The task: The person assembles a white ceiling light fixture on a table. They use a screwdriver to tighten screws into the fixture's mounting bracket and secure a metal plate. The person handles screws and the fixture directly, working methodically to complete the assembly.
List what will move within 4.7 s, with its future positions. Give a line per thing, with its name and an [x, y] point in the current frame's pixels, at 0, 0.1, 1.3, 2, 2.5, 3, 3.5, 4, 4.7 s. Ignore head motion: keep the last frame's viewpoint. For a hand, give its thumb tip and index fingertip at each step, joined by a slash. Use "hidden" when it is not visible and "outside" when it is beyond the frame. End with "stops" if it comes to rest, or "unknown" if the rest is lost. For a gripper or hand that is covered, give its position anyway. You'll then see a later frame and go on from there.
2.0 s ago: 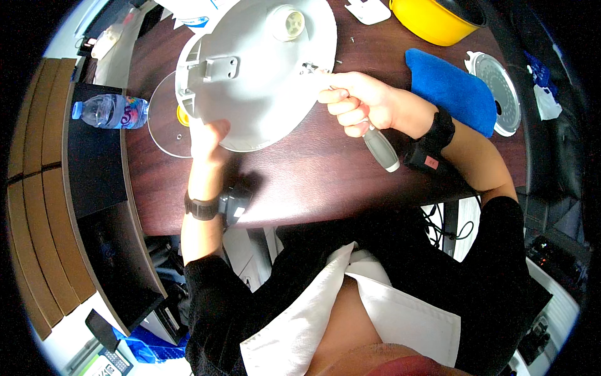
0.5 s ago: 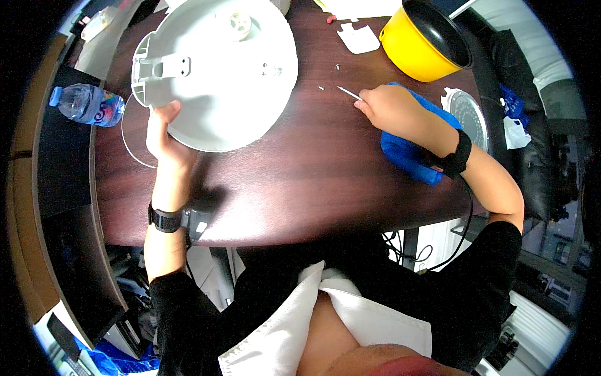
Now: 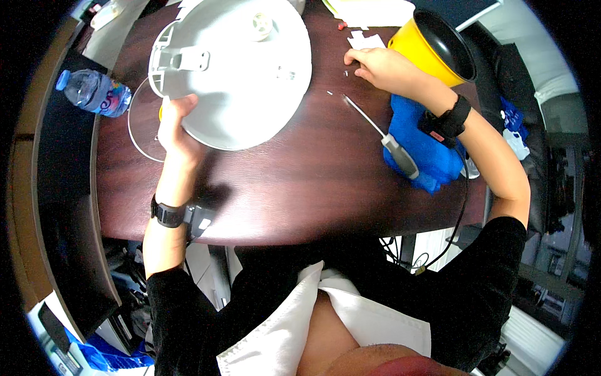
white round plastic fixture housing: [233, 71] [232, 70] [242, 81] [249, 84] [252, 85] [248, 85] [249, 86] [252, 85] [246, 88]
small metal screw: [346, 73] [346, 73] [227, 60] [232, 63] [232, 63] [232, 63] [236, 62] [235, 63] hidden
left hand: [184, 95]/[194, 67] [185, 95]/[195, 66] [211, 101]/[223, 71] [220, 105]/[230, 73] [218, 105]/[230, 73] [220, 98]/[232, 81] [220, 98]/[232, 80] [223, 102]/[231, 78] [227, 100]/[235, 72]
right hand: [359, 69]/[355, 61] [356, 69]/[352, 62] [230, 64]/[236, 65] [238, 65]/[250, 58] [238, 66]/[246, 54] [238, 62]/[252, 57] [246, 68]/[251, 57] [246, 67]/[256, 61] [253, 62]/[254, 54]

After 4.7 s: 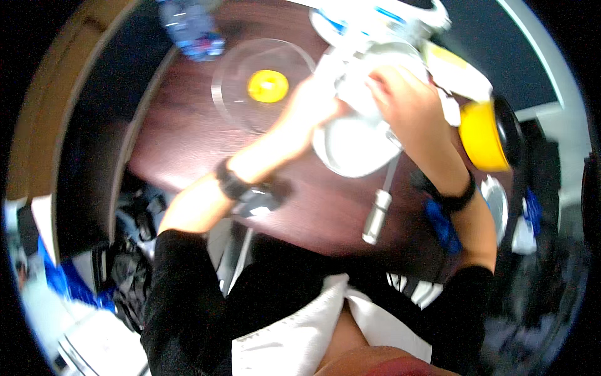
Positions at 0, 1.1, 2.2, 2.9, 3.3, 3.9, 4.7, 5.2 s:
white round plastic fixture housing: [362, 105] [366, 110] [368, 112] [366, 114] [368, 112] [365, 114] [351, 85] [359, 89]
small metal screw: hidden [365, 85] [368, 85] [366, 83] [370, 85] [369, 81] [340, 52] [352, 62]
left hand: [345, 107]/[354, 85] [344, 112]/[359, 94] [346, 114]/[361, 95] [349, 112]/[364, 92] [348, 110]/[363, 88] [347, 108]/[365, 97] [311, 76]/[326, 64] [326, 91]/[336, 64]
right hand: [375, 86]/[379, 80] [372, 93]/[382, 91] [373, 88]/[387, 99] [368, 89]/[383, 98] [378, 89]/[387, 99] [369, 85]/[371, 98] [413, 137]/[419, 133] [415, 131]/[420, 133]

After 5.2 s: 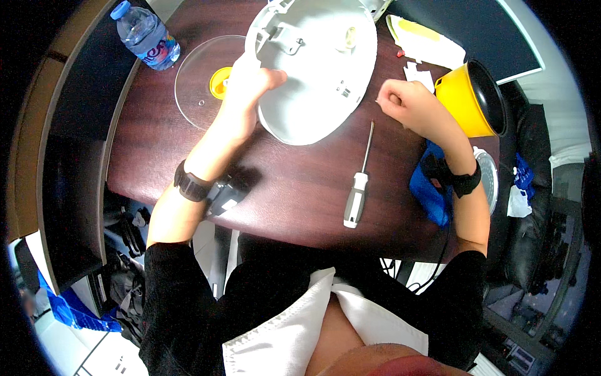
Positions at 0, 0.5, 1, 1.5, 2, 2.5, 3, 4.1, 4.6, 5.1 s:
white round plastic fixture housing: [314, 68] [311, 74] [311, 78] [310, 79] [307, 80] [307, 80] [310, 85] [310, 87] [314, 92] [314, 95]
small metal screw: [301, 41] [305, 46] [308, 47] [308, 47] [306, 48] [308, 51] [311, 50] [313, 52] [317, 55] [319, 58]
small metal screw: [377, 101] [302, 55] [304, 58] [304, 57] [302, 58] [307, 61] [305, 60] [307, 63] [308, 66] [309, 69]
left hand: [276, 76]/[287, 47] [291, 88]/[293, 43] [295, 83]/[300, 44] [292, 86]/[298, 54] [293, 84]/[300, 39] [295, 77]/[305, 64] [280, 85]/[291, 70] [287, 85]/[298, 67] [292, 95]/[303, 64] [294, 98]/[305, 69]
right hand: [385, 103]/[391, 105] [307, 58]/[308, 70] [310, 62]/[316, 59] [311, 65]/[319, 61] [307, 66]/[315, 61] [309, 57]/[315, 66] [308, 66]/[317, 71] [316, 70]/[322, 66] [312, 71]/[311, 95] [313, 71]/[313, 85]

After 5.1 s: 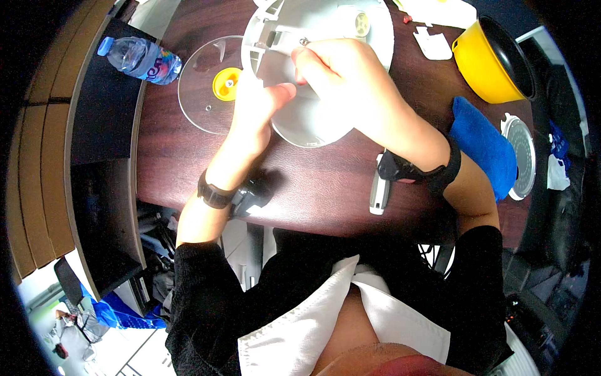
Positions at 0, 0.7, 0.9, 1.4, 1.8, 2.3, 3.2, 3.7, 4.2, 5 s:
white round plastic fixture housing: [308, 81] [307, 60] [309, 60] [310, 60] [316, 60] [310, 60] [310, 61] [315, 63] [313, 64] [312, 59]
gray-handled screwdriver: [382, 160] [382, 160] [384, 157] [464, 147] [488, 118] [381, 47] [389, 41] [364, 54] [383, 47] [360, 106]
small metal screw: [303, 41] [289, 35] [291, 34] [292, 35] [298, 36] [296, 38] [292, 38] [299, 40] [299, 40] [294, 38]
small metal screw: [295, 55] [285, 46] [288, 45] [289, 46] [296, 48] [293, 49] [289, 48] [296, 52] [296, 53] [292, 51]
left hand: [285, 89]/[293, 56] [267, 70]/[279, 44] [270, 72]/[281, 47] [276, 77]/[282, 45] [280, 77]/[286, 45] [284, 78]/[284, 38] [286, 78]/[284, 35] [295, 85]/[288, 25] [293, 87]/[291, 29] [292, 85]/[284, 29]
right hand: [298, 56]/[306, 71] [378, 108]/[413, 125] [372, 168]/[410, 167] [459, 126]/[450, 134] [494, 84]/[484, 129] [349, 54]/[397, 65] [342, 45]/[378, 47] [351, 56]/[360, 63] [358, 48]/[367, 43] [336, 67]/[329, 96]

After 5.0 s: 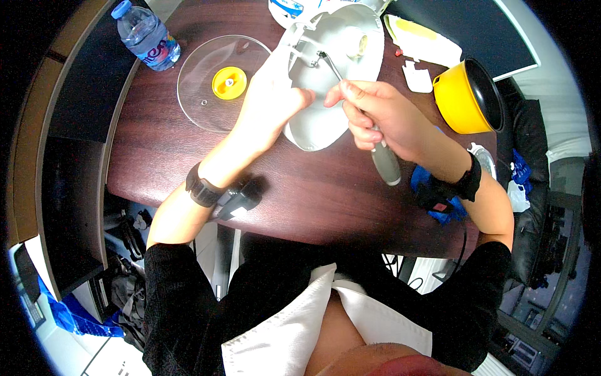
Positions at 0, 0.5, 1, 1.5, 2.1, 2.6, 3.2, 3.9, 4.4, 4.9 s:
gray-handled screwdriver: [364, 124] [390, 82] [403, 78] [377, 86] [404, 81] [371, 90] [391, 79] [397, 81] [378, 86] [396, 90]
right hand: [348, 87]/[337, 111] [369, 77]/[377, 74] [382, 77]/[386, 72] [355, 76]/[360, 81] [373, 73]/[385, 71] [350, 77]/[351, 96] [364, 74]/[378, 79] [360, 73]/[381, 80] [351, 75]/[371, 96] [356, 82]/[379, 94]

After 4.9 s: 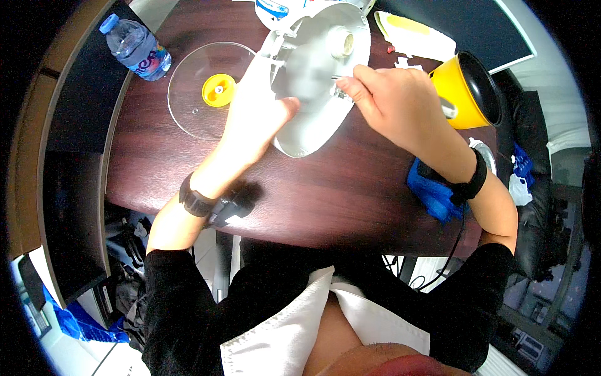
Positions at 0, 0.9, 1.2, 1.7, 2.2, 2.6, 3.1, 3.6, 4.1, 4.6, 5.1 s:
gray-handled screwdriver: [385, 89] [394, 75] [356, 80] [352, 121] [383, 82] [357, 87] [366, 84] [385, 80] [356, 125] [387, 85] [390, 81]
right hand: [342, 83]/[368, 94] [341, 69]/[377, 78] [329, 71]/[359, 90] [324, 70]/[353, 110] [337, 76]/[370, 89] [325, 75]/[352, 96] [333, 76]/[362, 95] [334, 75]/[368, 84] [326, 73]/[357, 116] [343, 80]/[374, 89] [336, 75]/[370, 81]

